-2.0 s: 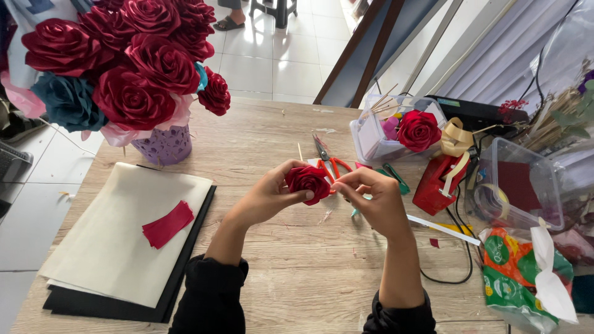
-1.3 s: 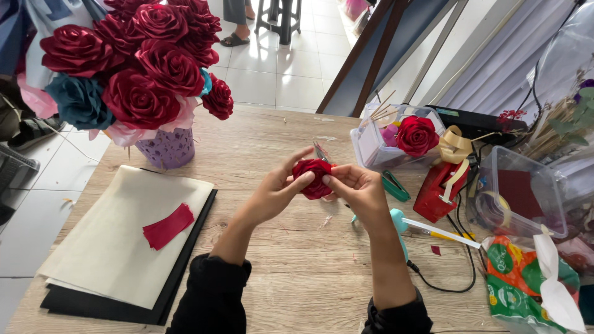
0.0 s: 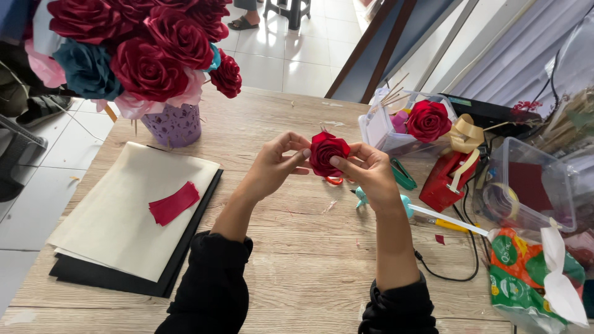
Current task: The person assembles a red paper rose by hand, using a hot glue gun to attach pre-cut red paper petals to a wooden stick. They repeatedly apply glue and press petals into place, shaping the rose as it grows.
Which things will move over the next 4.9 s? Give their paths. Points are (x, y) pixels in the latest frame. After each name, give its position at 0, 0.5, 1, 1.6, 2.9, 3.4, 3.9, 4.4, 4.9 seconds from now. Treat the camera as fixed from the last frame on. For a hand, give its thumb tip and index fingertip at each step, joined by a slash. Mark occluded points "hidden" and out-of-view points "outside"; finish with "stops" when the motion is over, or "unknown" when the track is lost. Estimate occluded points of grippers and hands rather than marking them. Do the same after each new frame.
red rose on a wooden stick: (328, 154) (322, 157) (319, 160) (325, 156) (313, 163) (308, 163) (307, 162) (306, 167) (308, 169)
left hand: (310, 151)/(311, 145) (314, 168)/(324, 147) (308, 179)/(320, 153) (312, 162)/(315, 144) (307, 175)/(318, 143) (310, 168)/(305, 139) (313, 167)/(308, 145) (311, 171)/(310, 155) (311, 176)/(313, 157)
right hand: (332, 161)/(338, 151) (331, 169)/(330, 152) (328, 174)/(326, 155) (333, 164)/(334, 147) (327, 168)/(325, 146) (322, 173)/(334, 131) (322, 170)/(324, 156) (328, 164)/(326, 156) (325, 171)/(324, 158)

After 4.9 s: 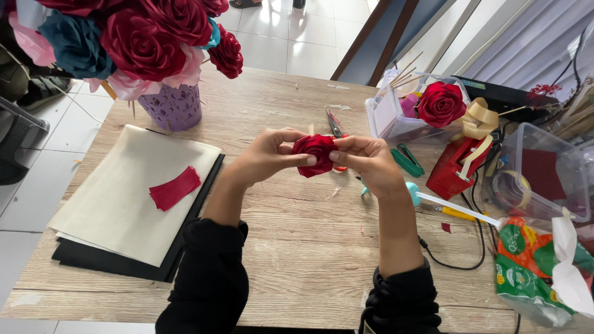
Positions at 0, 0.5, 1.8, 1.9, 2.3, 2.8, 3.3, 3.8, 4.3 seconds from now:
red rose on a wooden stick: (315, 155) (312, 156) (282, 169) stops
turquoise hot glue gun: (409, 191) (409, 191) (409, 191) (409, 191) (409, 191) (409, 191) (409, 191) (379, 213) (369, 214)
red petal piece: (175, 188) (175, 188) (175, 188) (175, 188) (173, 186) (275, 236) (314, 240) (313, 233) (313, 231)
left hand: (317, 163)/(320, 143) (312, 159)/(320, 136) (269, 170)/(266, 156) (266, 170)/(262, 165) (192, 190)/(191, 189) (285, 246)/(286, 242) (313, 245)/(316, 239) (310, 248)/(318, 226) (312, 247)/(319, 224)
right hand: (332, 157)/(331, 144) (325, 158)/(324, 135) (300, 177)/(298, 164) (305, 173)/(304, 157) (262, 192)/(260, 187) (305, 225)/(287, 217) (397, 224)/(429, 204) (362, 219)/(364, 228) (356, 225)/(374, 232)

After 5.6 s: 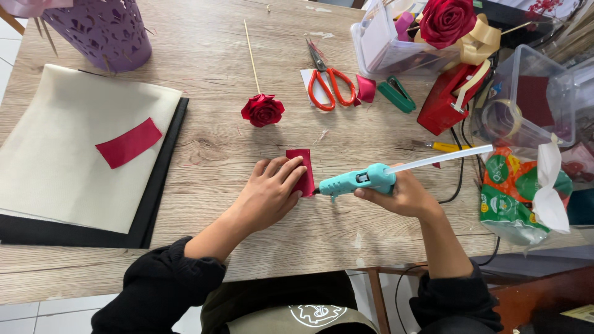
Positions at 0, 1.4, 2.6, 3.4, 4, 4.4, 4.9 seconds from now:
turquoise hot glue gun: (366, 180) (379, 145) stops
red petal piece: (301, 173) (300, 177) (297, 179) (299, 179) (297, 178) (299, 176) (287, 162)
left hand: (299, 194)/(303, 168) (291, 192)/(287, 181) (290, 191)/(289, 172) (293, 188)/(292, 174) (287, 178)/(288, 163) (297, 187)/(293, 185) (295, 186)/(295, 167)
right hand: (354, 195)/(374, 197) (306, 167)/(303, 160) (308, 172)/(301, 174) (333, 166)/(315, 160) (315, 182)/(297, 178) (337, 176)/(336, 166) (460, 179)/(442, 173)

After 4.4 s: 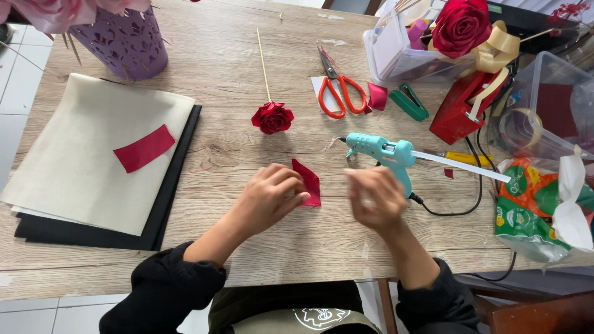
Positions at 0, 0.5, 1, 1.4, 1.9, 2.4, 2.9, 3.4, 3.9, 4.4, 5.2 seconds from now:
turquoise hot glue gun: (390, 153) (390, 153) (385, 144) (362, 154) (353, 155) (357, 154) (384, 144) stops
red petal piece: (307, 184) (296, 169) (295, 167) (289, 162) (288, 163) (289, 162) (293, 166) (295, 173) (300, 169) (303, 165) (303, 162)
left hand: (305, 195)/(301, 193) (303, 193)/(304, 174) (300, 195)/(301, 170) (306, 200)/(304, 169) (305, 199)/(304, 168) (306, 199)/(303, 168) (298, 190)/(295, 177) (289, 170)/(290, 149) (289, 175)/(291, 152) (291, 171)/(290, 155) (287, 169)/(282, 150)
right hand: (346, 185)/(345, 175) (473, 192)/(454, 184) (359, 160)/(364, 153) (350, 165)/(356, 177) (345, 169)/(362, 174) (350, 171)/(362, 176) (369, 161)/(383, 150) (360, 199)/(361, 206) (319, 179)/(318, 169) (320, 171)/(338, 152) (328, 166)/(327, 153)

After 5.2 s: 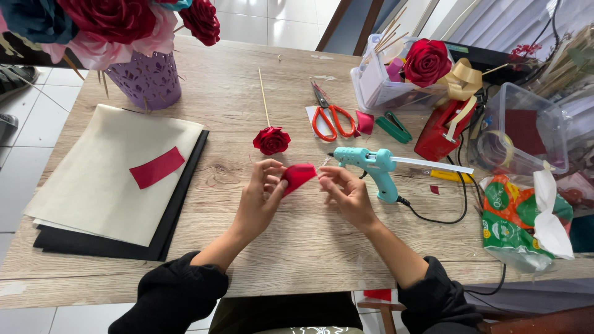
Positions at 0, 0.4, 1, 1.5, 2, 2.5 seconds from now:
red petal piece: (298, 177) (304, 185) (299, 197) (299, 200) (301, 201) (295, 199)
left hand: (284, 184)/(279, 166) (293, 189)/(290, 170) (298, 195)/(293, 171) (296, 195)/(295, 173) stops
right hand: (321, 181)/(320, 170) (315, 186)/(314, 177) (308, 199)/(306, 188) (309, 199)/(310, 190) (314, 204)/(315, 197) (307, 203)/(306, 192)

